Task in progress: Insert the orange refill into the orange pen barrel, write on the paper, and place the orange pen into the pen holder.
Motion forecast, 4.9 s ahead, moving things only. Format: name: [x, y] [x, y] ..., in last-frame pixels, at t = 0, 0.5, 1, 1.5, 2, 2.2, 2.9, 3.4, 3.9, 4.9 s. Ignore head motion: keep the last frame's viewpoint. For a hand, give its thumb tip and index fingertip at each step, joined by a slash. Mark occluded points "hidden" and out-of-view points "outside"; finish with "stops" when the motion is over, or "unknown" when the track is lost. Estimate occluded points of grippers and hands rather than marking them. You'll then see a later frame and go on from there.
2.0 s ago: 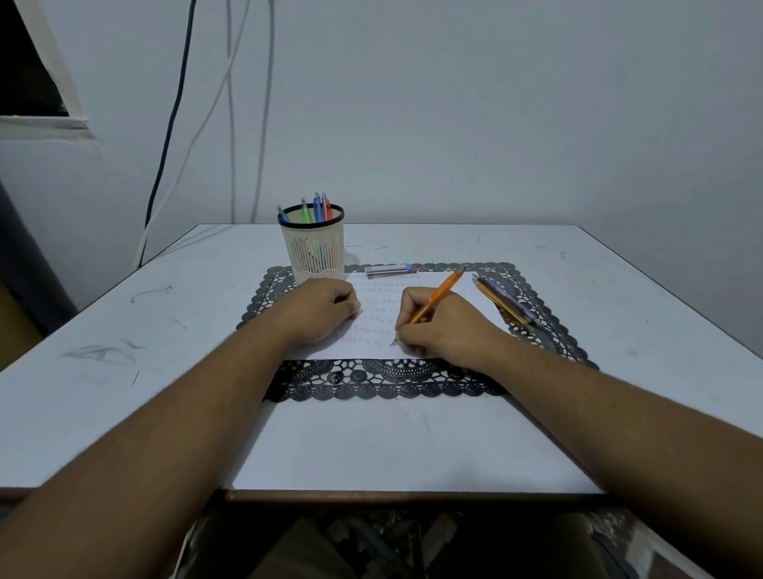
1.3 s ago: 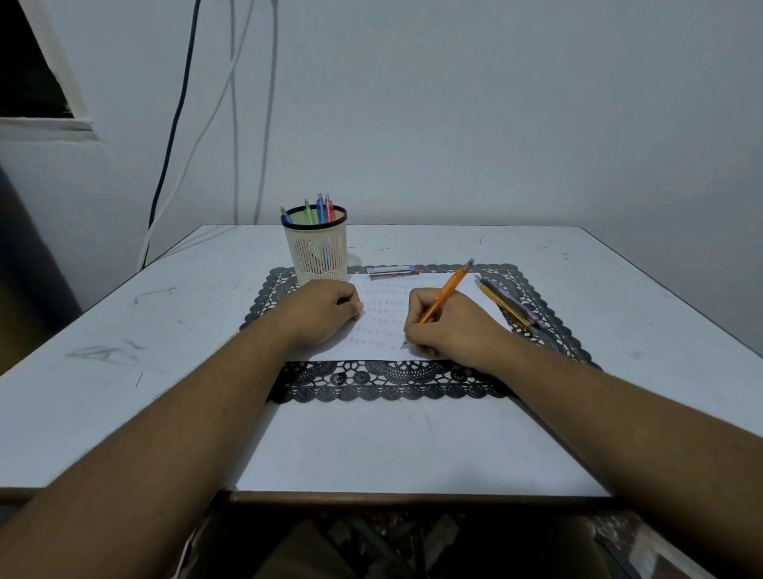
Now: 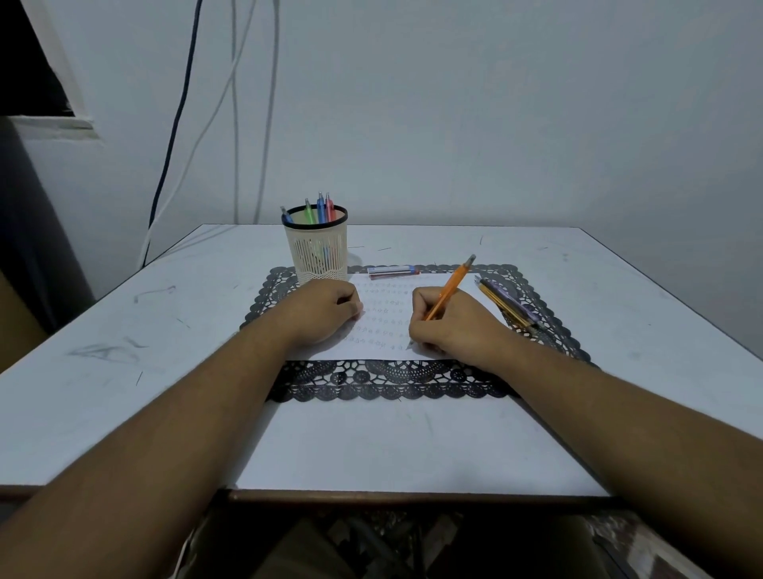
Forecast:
orange pen: [447, 293] [447, 293] [455, 280] [461, 303] [460, 302] [465, 299] [495, 272] [436, 191] [355, 162] [334, 214]
left hand: [355, 303]/[351, 320] [356, 302]/[352, 319] [356, 303]/[352, 319] [358, 298]/[347, 321] [358, 300]/[347, 321] [359, 301]/[348, 320] [355, 279]/[351, 295] [324, 255]/[263, 215] [330, 266]/[272, 227] [328, 265]/[277, 226]
right hand: [413, 333]/[425, 329] [411, 334]/[425, 328] [419, 322]/[431, 319] [424, 336]/[434, 335] [423, 337]/[434, 335] [428, 335]/[440, 334] [457, 280]/[449, 281] [427, 189]/[425, 189] [357, 161]/[370, 110] [356, 191]/[338, 171]

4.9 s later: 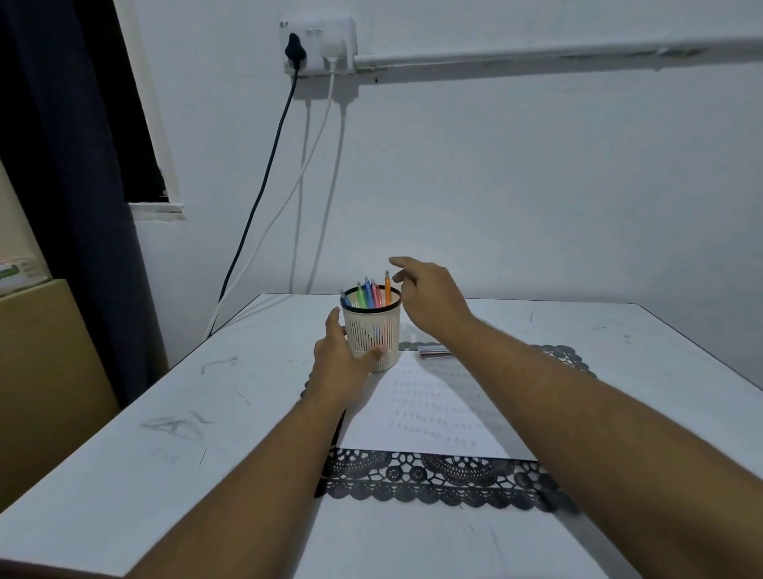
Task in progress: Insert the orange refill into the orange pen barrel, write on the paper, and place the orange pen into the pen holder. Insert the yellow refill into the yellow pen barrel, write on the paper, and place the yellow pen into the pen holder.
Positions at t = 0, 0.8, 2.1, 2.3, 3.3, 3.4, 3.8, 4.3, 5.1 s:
yellow pen barrel: [573, 404] [573, 404] [514, 366] [470, 382] [422, 370] [424, 372] [423, 372] [416, 383] [426, 388]
small clear pen cap: hidden hidden hidden hidden [462, 367] hidden hidden hidden [456, 390]
left hand: [382, 345]/[335, 306] [426, 385]/[407, 402] [434, 386]/[426, 391] [441, 388]/[441, 357] [417, 371]/[423, 364] [421, 372]/[427, 366] [418, 374]/[424, 366] [414, 379]/[420, 386] [424, 381]/[431, 386]
right hand: [412, 277]/[396, 258] [463, 380]/[479, 396] [506, 349]/[511, 364] [467, 370]/[468, 382] [468, 363]/[466, 369] [460, 367]/[461, 373] [479, 370]/[482, 373] [453, 382]/[449, 386] [465, 386]/[465, 394]

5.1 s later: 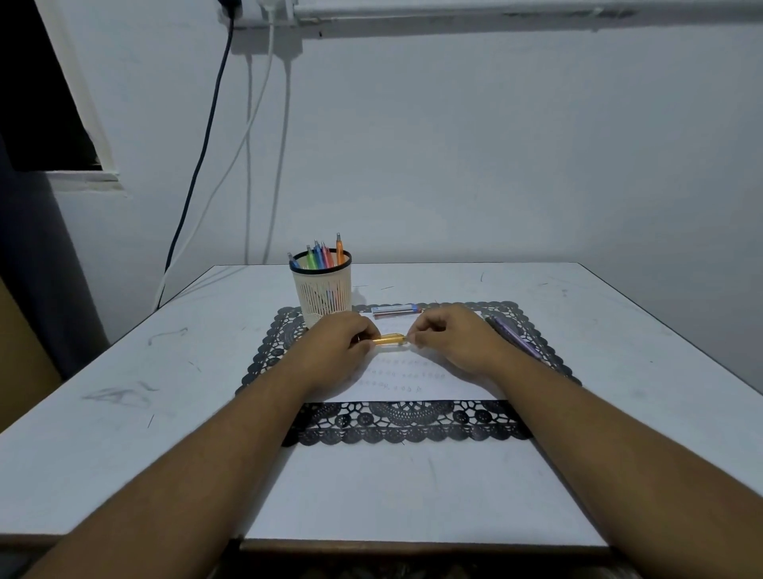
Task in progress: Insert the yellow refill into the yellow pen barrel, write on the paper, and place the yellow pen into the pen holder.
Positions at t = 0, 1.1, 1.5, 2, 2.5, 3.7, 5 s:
yellow pen barrel: [373, 341] [381, 357] [390, 355] stops
clear refill case with blue cap: [395, 308] [395, 308] [393, 308] [389, 303] [374, 309] stops
left hand: [373, 336]/[380, 341] [369, 354]/[377, 355] [382, 355]/[384, 348] [374, 348]/[380, 342] [373, 320]/[375, 298] [371, 311]/[375, 291] [372, 313]/[367, 333]
right hand: [412, 339]/[411, 345] [433, 331]/[435, 336] [416, 303]/[416, 291] [408, 304]/[411, 303] [388, 305]/[386, 301] [394, 308]/[391, 311] [401, 292]/[400, 292]

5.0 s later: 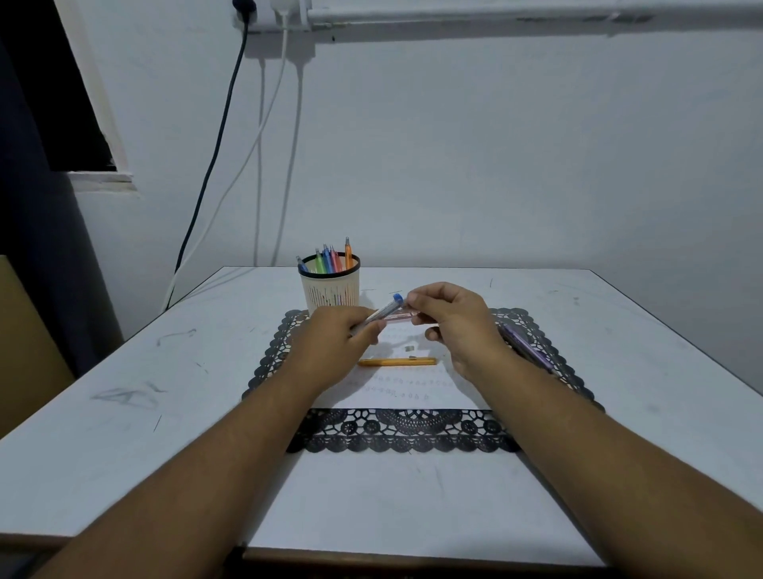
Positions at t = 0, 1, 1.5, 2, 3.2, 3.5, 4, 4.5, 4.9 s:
clear refill case with blue cap: [380, 313] [378, 322] [376, 324] [378, 324] [379, 325] [379, 325] [379, 324] [363, 314] [352, 312]
thin refill: hidden [400, 303] [399, 301] hidden hidden hidden hidden [457, 292] [456, 294]
left hand: [381, 319]/[376, 338] [382, 316]/[403, 328] [378, 316]/[401, 329] [378, 316]/[402, 331] [381, 317]/[402, 332] [382, 318]/[403, 332] [381, 317]/[402, 332] [362, 294]/[385, 323] [357, 285]/[356, 321]
right hand: [410, 298]/[410, 298] [403, 293]/[408, 297] [407, 292]/[404, 294] [409, 297]/[407, 291] [410, 301]/[411, 291] [407, 299]/[410, 297] [400, 300]/[399, 295] [448, 273]/[453, 274] [449, 278]/[450, 280]

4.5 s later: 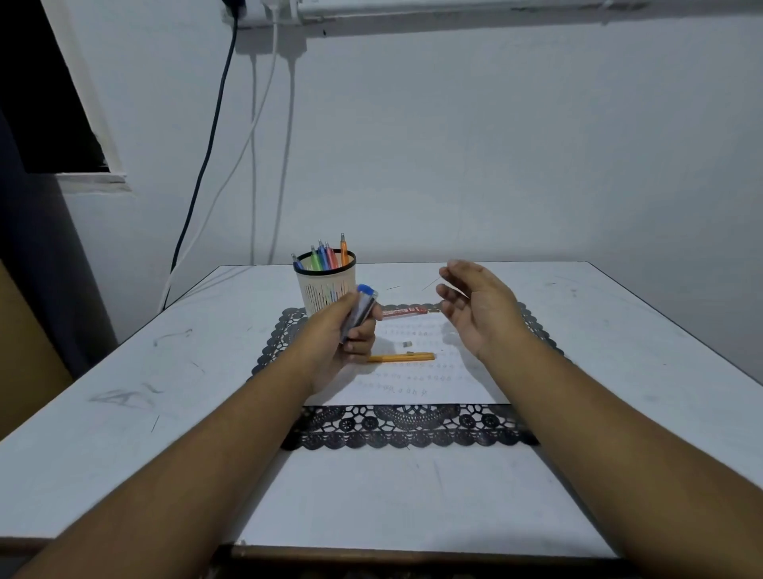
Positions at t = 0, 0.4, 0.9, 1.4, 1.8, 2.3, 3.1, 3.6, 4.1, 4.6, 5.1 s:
yellow pen barrel: [393, 358] [393, 358] [393, 358] [393, 358] [393, 358] [393, 358] [398, 358] [390, 319] stops
clear refill case with blue cap: [359, 310] [348, 309] [379, 296] [415, 295] [418, 296] [416, 307] [403, 308] hidden hidden hidden hidden
thin refill: [453, 286] [452, 289] [467, 287] [476, 282] [476, 283] [473, 286] hidden hidden [434, 283] stops
left hand: [357, 290]/[381, 319] [352, 281]/[352, 318] [383, 296]/[393, 291] [423, 291]/[419, 299] [428, 301]/[412, 289] [411, 297]/[402, 298] [395, 358]/[394, 356] [379, 326]/[382, 325] stops
right hand: [444, 268]/[449, 268] [444, 273]/[446, 275] [463, 269]/[465, 272] [471, 268]/[472, 265] [468, 271]/[469, 267] [467, 274]/[468, 271] [463, 285]/[461, 284] [450, 270]/[452, 269] [449, 263]/[449, 262] [443, 266]/[445, 264] [447, 261]/[450, 260]

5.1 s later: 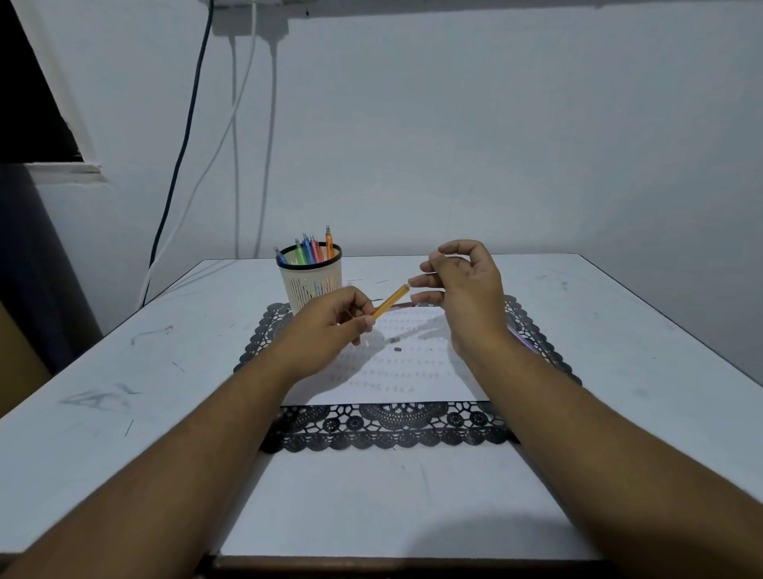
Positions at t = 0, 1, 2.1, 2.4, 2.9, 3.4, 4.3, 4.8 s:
small dark pen end plug: [397, 350] [397, 350] [397, 350] [397, 350] [400, 320] [404, 287] stops
right hand: [434, 254]/[437, 253] [428, 251]/[436, 249] [417, 266]/[413, 276] [400, 305]/[401, 312] [403, 324]/[405, 330] [411, 283]/[408, 281] [409, 282]/[401, 279] [408, 283]/[402, 278]

